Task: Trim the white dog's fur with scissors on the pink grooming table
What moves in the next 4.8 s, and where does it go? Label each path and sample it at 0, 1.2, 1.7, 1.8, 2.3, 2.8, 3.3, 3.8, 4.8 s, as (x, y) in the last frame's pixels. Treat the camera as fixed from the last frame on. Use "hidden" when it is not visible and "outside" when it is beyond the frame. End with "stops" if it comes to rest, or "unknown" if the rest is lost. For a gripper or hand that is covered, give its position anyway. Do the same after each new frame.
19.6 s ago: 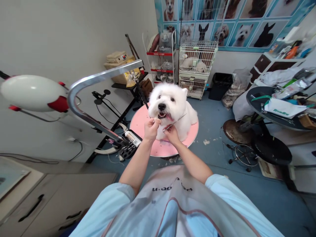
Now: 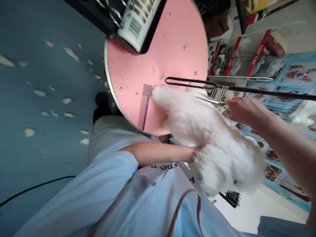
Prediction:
silver grooming scissors: (213, 101) hidden hidden hidden hidden (181, 136) (163, 142) (171, 139) (150, 129)
purple grooming comb: (146, 107) (146, 107) (141, 114) (139, 117) (135, 123) (184, 129) (176, 143) (172, 134) (151, 127)
fluffy white dog: hidden hidden hidden (214, 130) (216, 130) (224, 139) (224, 143) (221, 141) (217, 132)

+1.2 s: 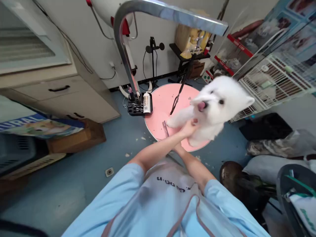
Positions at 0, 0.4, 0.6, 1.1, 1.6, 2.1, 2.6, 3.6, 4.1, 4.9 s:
silver grooming scissors: hidden hidden hidden hidden (214, 139) (201, 153) (207, 147) (185, 148) (184, 146) (200, 135)
purple grooming comb: (165, 129) (168, 136) (168, 139) (171, 146) (208, 131) (214, 148) (203, 142) (184, 146) (183, 147) (186, 146)
fluffy white dog: hidden hidden (209, 111) (211, 110) (226, 110) (231, 112) (229, 113) (221, 110) (229, 111) (227, 110)

